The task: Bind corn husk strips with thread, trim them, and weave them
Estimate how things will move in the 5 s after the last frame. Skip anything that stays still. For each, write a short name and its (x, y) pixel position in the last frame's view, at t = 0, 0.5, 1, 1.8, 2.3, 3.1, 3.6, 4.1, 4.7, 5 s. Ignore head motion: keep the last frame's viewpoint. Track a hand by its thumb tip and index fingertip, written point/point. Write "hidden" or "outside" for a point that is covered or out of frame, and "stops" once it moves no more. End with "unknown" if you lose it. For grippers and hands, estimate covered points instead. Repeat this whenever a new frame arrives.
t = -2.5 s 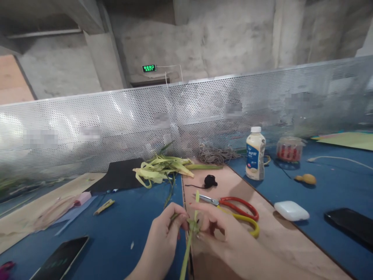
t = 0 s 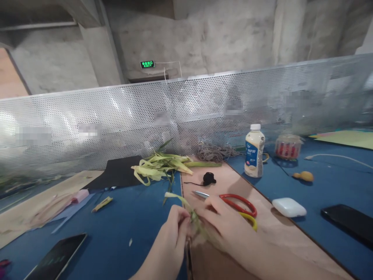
knotted green corn husk strips: (194, 217) (195, 217) (195, 216) (194, 225) (195, 220) (195, 224) (198, 222) (197, 232) stops
left hand: (188, 217)/(190, 222) (188, 224)/(190, 227) (188, 218)/(188, 222) (190, 234)/(191, 238) (193, 220)/(187, 232) (196, 225)/(190, 237) (195, 218)/(192, 237) (194, 217)/(192, 249) (193, 215)/(193, 243) (194, 216)/(193, 241)

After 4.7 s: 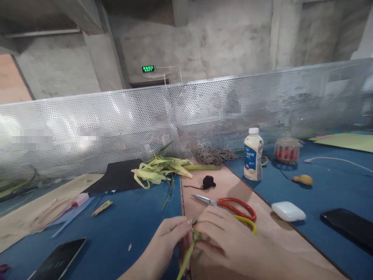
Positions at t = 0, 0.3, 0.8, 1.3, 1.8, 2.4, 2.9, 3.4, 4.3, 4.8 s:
knotted green corn husk strips: (196, 236) (196, 236) (196, 234) (193, 227) (193, 234) (191, 223) (193, 223) (196, 226) (197, 228) (197, 230)
left hand: (193, 219)/(192, 247) (193, 220)/(192, 245) (194, 218)/(191, 242) (191, 212)/(187, 227) (191, 217)/(191, 232) (185, 210)/(184, 224) (188, 213)/(187, 224) (189, 225)/(188, 234) (188, 236)/(192, 239) (189, 236)/(193, 243)
right hand: (199, 241)/(205, 242) (200, 243)/(204, 243) (202, 241)/(200, 238) (205, 233)/(204, 236) (205, 243)/(201, 240) (208, 223)/(195, 213) (202, 226)/(194, 221) (205, 232)/(201, 228) (213, 240)/(209, 240) (216, 242)/(213, 246)

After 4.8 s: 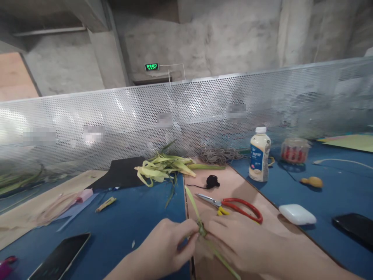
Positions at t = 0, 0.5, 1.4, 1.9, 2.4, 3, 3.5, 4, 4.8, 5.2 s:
knotted green corn husk strips: (202, 230) (196, 231) (198, 229) (199, 228) (197, 220) (203, 208) (197, 220) (198, 224) (195, 221) (190, 220)
left hand: (194, 236)/(198, 243) (196, 216)/(196, 225) (191, 217)/(191, 225) (189, 216)/(189, 224) (188, 210)/(186, 220) (192, 215)/(194, 222) (193, 226)/(192, 236) (193, 217)/(192, 236) (186, 206)/(188, 229) (181, 205)/(181, 226)
right hand: (221, 243)/(218, 247) (210, 240)/(201, 233) (208, 247)/(202, 228) (209, 247)/(202, 228) (212, 219)/(205, 228) (219, 215)/(208, 208) (218, 213)/(202, 204) (208, 232)/(211, 237) (202, 245)/(209, 239) (207, 242)/(199, 223)

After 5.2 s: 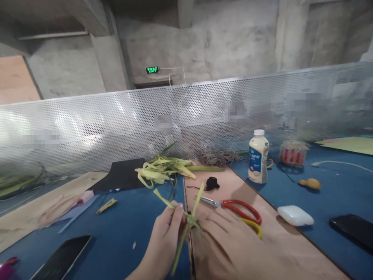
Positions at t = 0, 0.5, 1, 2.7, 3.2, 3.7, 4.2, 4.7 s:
knotted green corn husk strips: (191, 220) (200, 235) (205, 230) (202, 222) (202, 222) (201, 221) (200, 221) (198, 225)
left hand: (182, 206)/(182, 226) (194, 217)/(190, 244) (201, 223)/(199, 244) (202, 227)/(196, 231) (202, 229)/(196, 229) (202, 229)/(197, 226) (201, 225)/(195, 230) (202, 229)/(192, 231)
right hand: (207, 242)/(200, 223) (207, 231)/(207, 231) unknown

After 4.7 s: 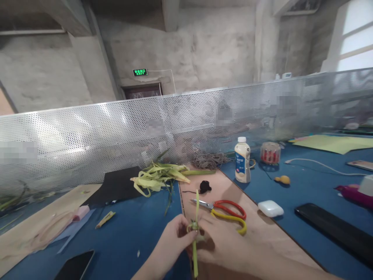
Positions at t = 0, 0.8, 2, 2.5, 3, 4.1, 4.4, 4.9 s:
knotted green corn husk strips: (195, 228) (195, 228) (194, 225) (195, 228) (194, 228) (192, 226) (186, 220) (189, 225)
left hand: (198, 231)/(190, 234) (197, 232)/(191, 235) (197, 226)/(190, 227) (199, 234)/(196, 224) (201, 239)/(197, 223) (198, 228)/(195, 228) (190, 218)/(186, 220) (195, 227)/(192, 224)
right hand: (197, 251)/(202, 239) (203, 236)/(205, 244) (197, 225)/(200, 231) unknown

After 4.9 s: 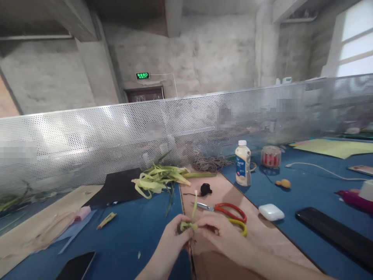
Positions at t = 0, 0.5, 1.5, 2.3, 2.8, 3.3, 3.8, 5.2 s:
knotted green corn husk strips: (190, 226) (195, 228) (188, 232) (191, 230) (193, 233) stops
left hand: (196, 229)/(193, 225) (202, 235)/(199, 234) (198, 242)/(197, 236) (196, 241)/(196, 235) (196, 243)/(194, 231) (195, 243)/(192, 233) (197, 244)/(196, 239) (199, 242)/(197, 237)
right hand: (199, 230)/(194, 234) (199, 219)/(200, 197) (199, 233)/(194, 234) (200, 234)/(199, 238) (206, 233)/(206, 243) (205, 235)/(209, 249) (207, 235)/(210, 250) (201, 231)/(198, 222)

